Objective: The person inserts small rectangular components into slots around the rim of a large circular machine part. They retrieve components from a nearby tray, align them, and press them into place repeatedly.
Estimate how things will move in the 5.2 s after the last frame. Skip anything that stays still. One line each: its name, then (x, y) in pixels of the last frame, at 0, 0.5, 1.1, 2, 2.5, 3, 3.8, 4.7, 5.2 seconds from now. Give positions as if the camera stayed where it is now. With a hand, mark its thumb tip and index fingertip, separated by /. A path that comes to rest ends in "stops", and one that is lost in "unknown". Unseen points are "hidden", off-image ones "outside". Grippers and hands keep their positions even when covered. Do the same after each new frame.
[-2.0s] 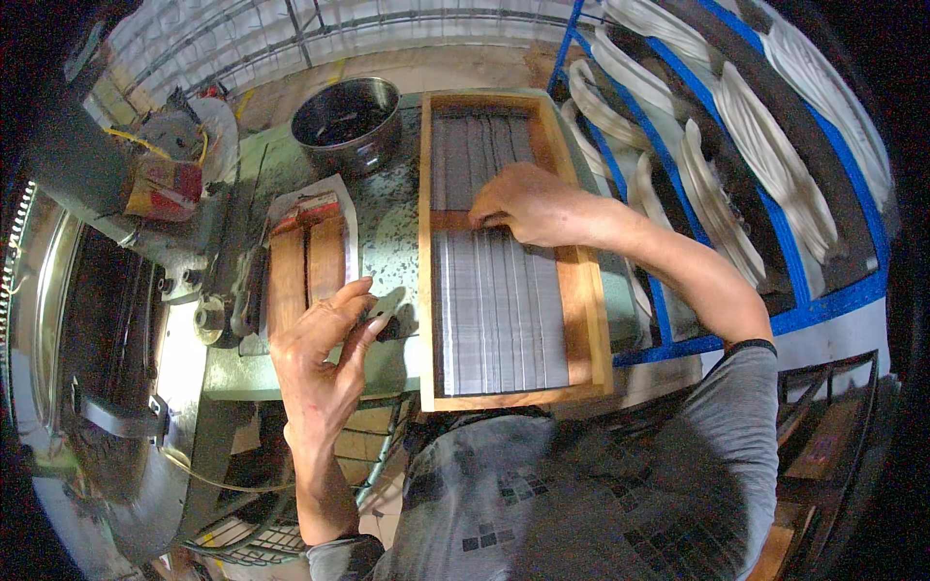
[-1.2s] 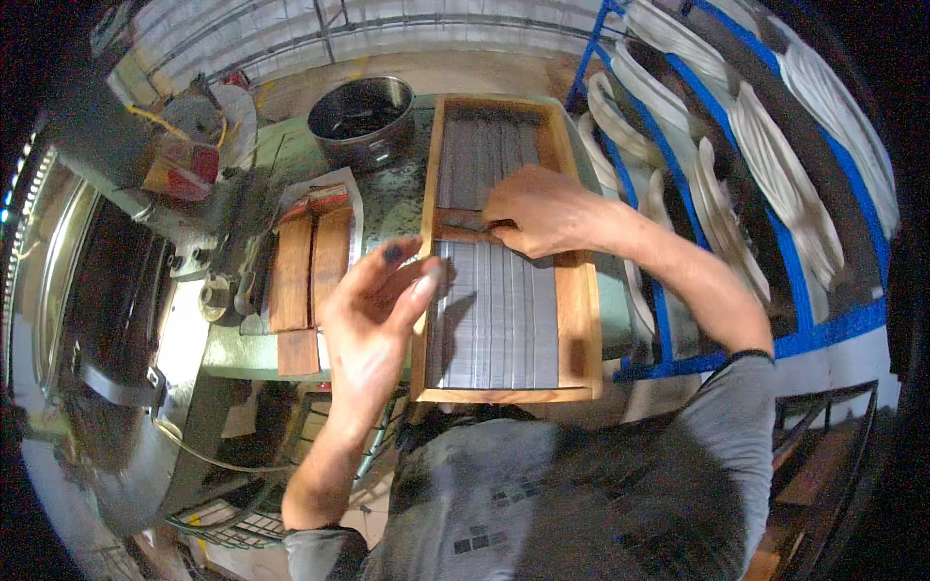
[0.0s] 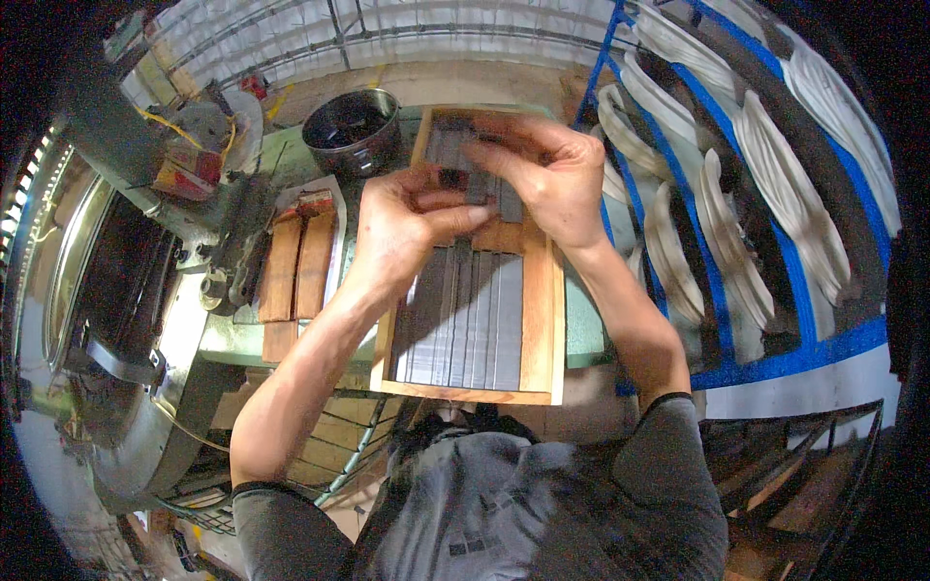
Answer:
stack of thin metal needles: (478, 186) (412, 316) (227, 500) (188, 512) (189, 532) (190, 538) (183, 516) (181, 527) (98, 439)
left hand: (476, 214)/(467, 180) (424, 348)/(414, 295) (238, 521)/(236, 500) (193, 515)/(191, 499) (193, 543)/(192, 527) (194, 548)/(196, 533) (183, 521)/(183, 506) (187, 539)/(183, 523) (95, 451)/(90, 440)
right hand: (474, 150)/(471, 130) (397, 287)/(393, 260) (210, 494)/(218, 493) (176, 503)/(179, 498) (182, 522)/(184, 518) (177, 529)/(185, 527) (172, 502)/(177, 496) (171, 518)/(176, 508) (123, 453)/(116, 444)

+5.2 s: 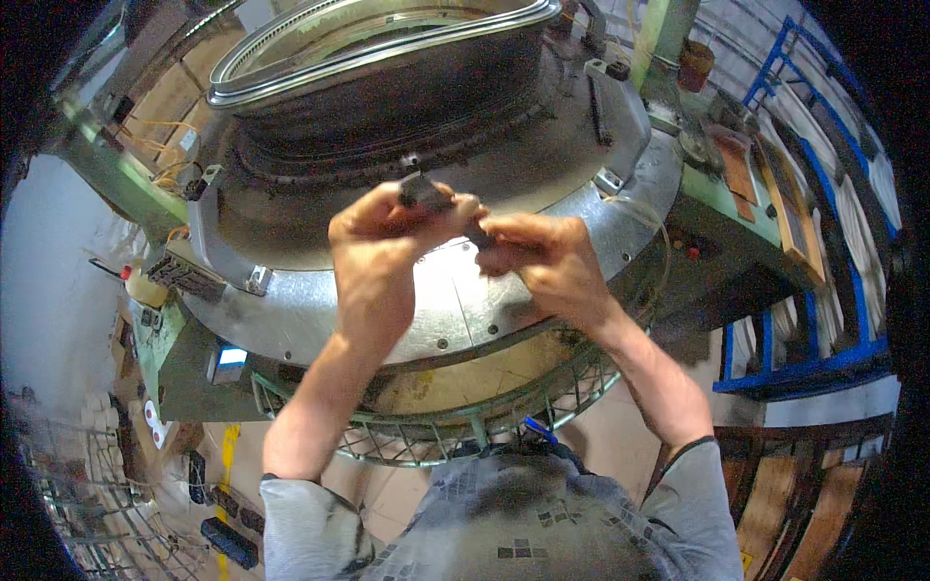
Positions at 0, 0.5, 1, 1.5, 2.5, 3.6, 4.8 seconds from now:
stack of thin metal needles: (443, 208) (422, 113) hidden hidden hidden hidden hidden
small batch of metal needles: hidden hidden (470, 100) (452, 96) stops
left hand: (465, 215)/(448, 192) (424, 129)/(431, 121) (421, 121)/(427, 107) (396, 149)/(426, 125) (406, 142)/(425, 136) (411, 139)/(429, 134) (418, 135)/(429, 128)
right hand: (493, 255)/(477, 237) (442, 148)/(440, 144) (471, 119)/(466, 125) (458, 123)/(458, 126) (457, 124)/(458, 126) (459, 121)/(460, 121) (460, 119)/(463, 119)

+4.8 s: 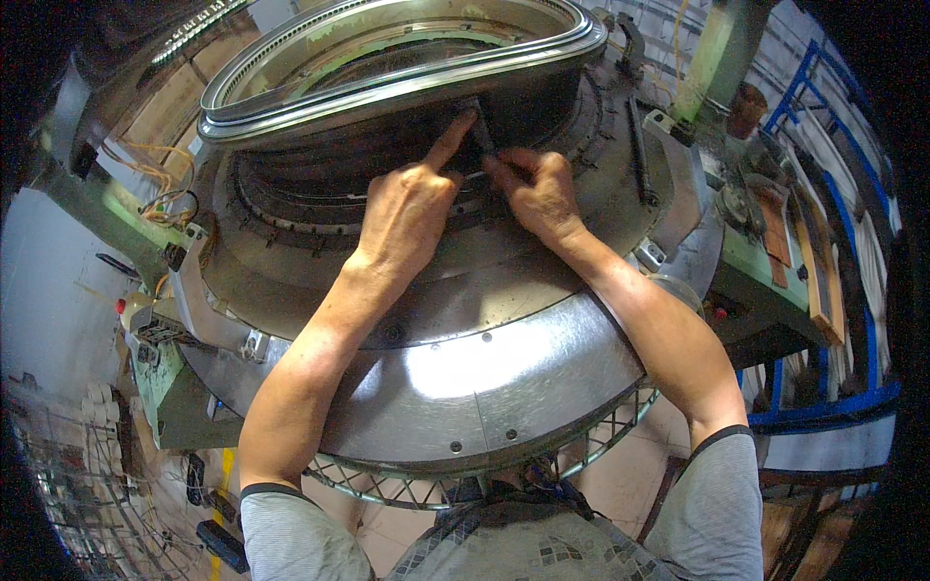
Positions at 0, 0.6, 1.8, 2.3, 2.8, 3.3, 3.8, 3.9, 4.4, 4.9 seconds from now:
stack of thin metal needles: hidden hidden hidden hidden hidden hidden hidden hidden (439, 154) (420, 163)
small batch of metal needles: (481, 131) (483, 129) (484, 132) (485, 135) (479, 151) (478, 184) hidden hidden hidden hidden
left hand: (436, 185)/(449, 176) (434, 185)/(447, 176) (433, 185)/(452, 166) (430, 183)/(466, 128) (416, 180)/(472, 112) (422, 202)/(478, 175) (411, 161)/(413, 168) (418, 156)/(422, 158) (442, 182)/(442, 159) (441, 175)/(432, 157)
right hand: (486, 165)/(489, 163) (484, 161)/(493, 163) (486, 160)/(493, 160) (488, 164)/(498, 160) (480, 184)/(486, 177) (520, 225)/(523, 230) (464, 149)/(482, 143) (469, 139)/(491, 129) (464, 117)/(455, 127) (480, 109)/(466, 106)

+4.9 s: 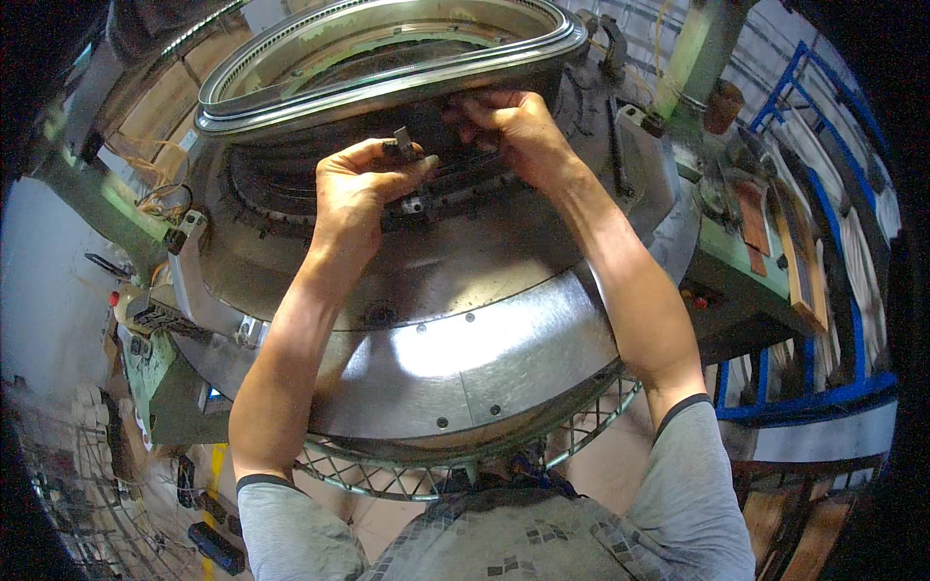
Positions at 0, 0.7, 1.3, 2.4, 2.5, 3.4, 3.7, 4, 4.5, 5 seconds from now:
stack of thin metal needles: (408, 155) (455, 138) hidden hidden hidden hidden hidden hidden hidden hidden
left hand: (427, 166)/(419, 150) (456, 150)/(460, 151) (472, 161)/(476, 152) (434, 175)/(456, 166) (434, 175)/(456, 166) (440, 172)/(460, 166) (439, 173)/(458, 167) (440, 174)/(454, 169) stops
right hand: (464, 106)/(452, 104) (465, 181)/(459, 177) (488, 157)/(482, 155) (483, 153)/(484, 149) stops

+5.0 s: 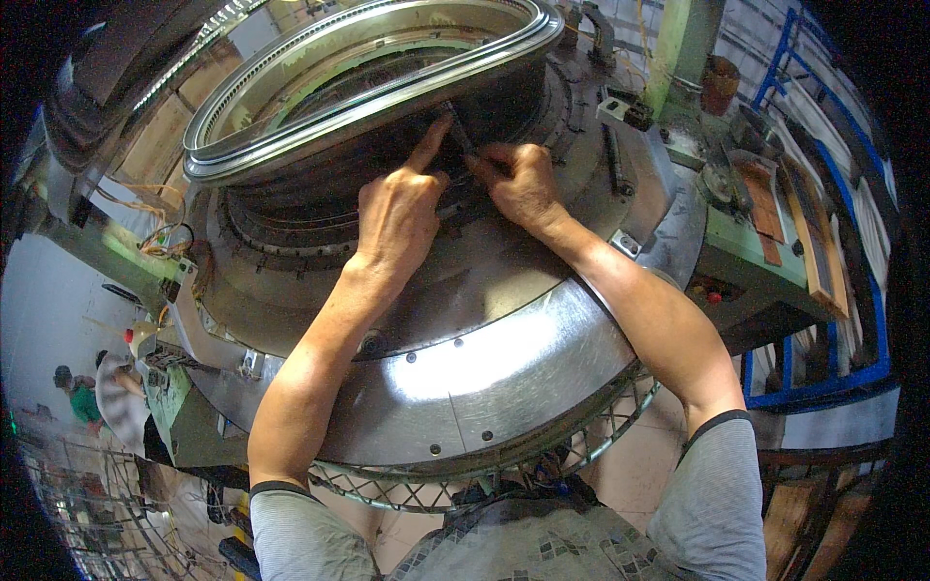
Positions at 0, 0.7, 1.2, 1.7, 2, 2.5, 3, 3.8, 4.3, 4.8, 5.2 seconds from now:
stack of thin metal needles: hidden hidden hidden hidden hidden hidden hidden hidden hidden (392, 165) (424, 142)
small batch of metal needles: (461, 134) (462, 134) (464, 135) (465, 136) (466, 137) (458, 143) (468, 192) hidden hidden hidden hidden
left hand: (420, 194)/(432, 190) (428, 185)/(440, 176) (425, 187)/(448, 169) (424, 190)/(442, 184) (426, 187)/(440, 181) (409, 187)/(441, 137) (426, 197)/(453, 177) (411, 185)/(421, 182) (399, 195)/(401, 172) (402, 185)/(396, 167) (447, 149)/(438, 143)
right hand: (465, 161)/(472, 157) (468, 160)/(475, 158) (468, 158)/(476, 157) (469, 158)/(476, 157) (470, 157)/(477, 155) (462, 174)/(471, 166) (504, 215)/(503, 208) (450, 132)/(484, 122) (455, 119)/(448, 125) (456, 123)/(441, 121) (466, 182)/(456, 174)

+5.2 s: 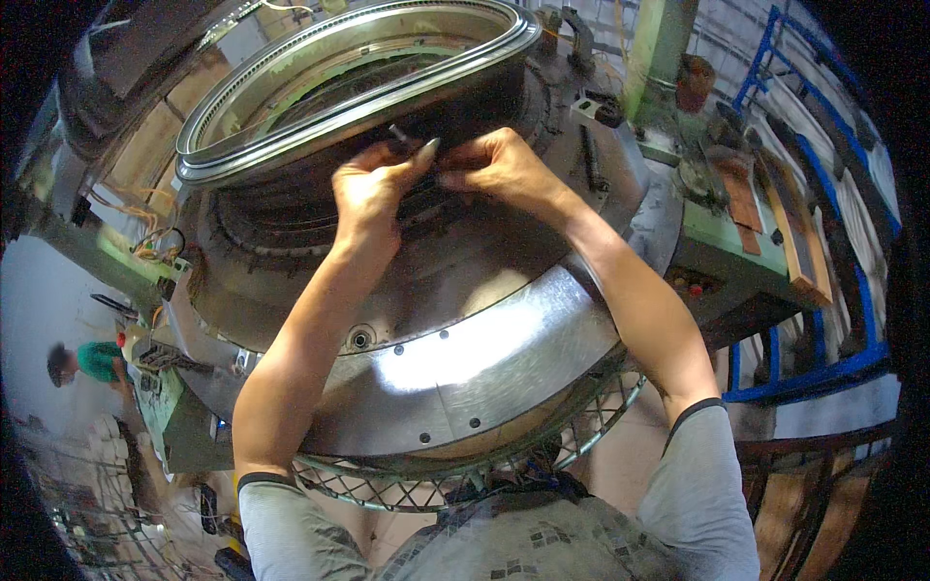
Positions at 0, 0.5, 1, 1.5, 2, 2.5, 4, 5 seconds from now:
stack of thin metal needles: (408, 145) (449, 139) (457, 130) (457, 127) (458, 127) (458, 125) (455, 148) hidden
left hand: (430, 151)/(421, 146) (452, 157)/(446, 148) (441, 192)/(454, 158) (446, 195)/(457, 161) (448, 195)/(462, 162) (449, 199)/(460, 165) (429, 191)/(426, 178) (435, 194)/(437, 147)
right hand: (448, 183)/(439, 175) (461, 166)/(462, 172) (470, 156)/(468, 152) (466, 150)/(467, 151) (468, 153)/(467, 146) (466, 152)/(469, 145) (479, 185)/(484, 180) (461, 156)/(476, 145)

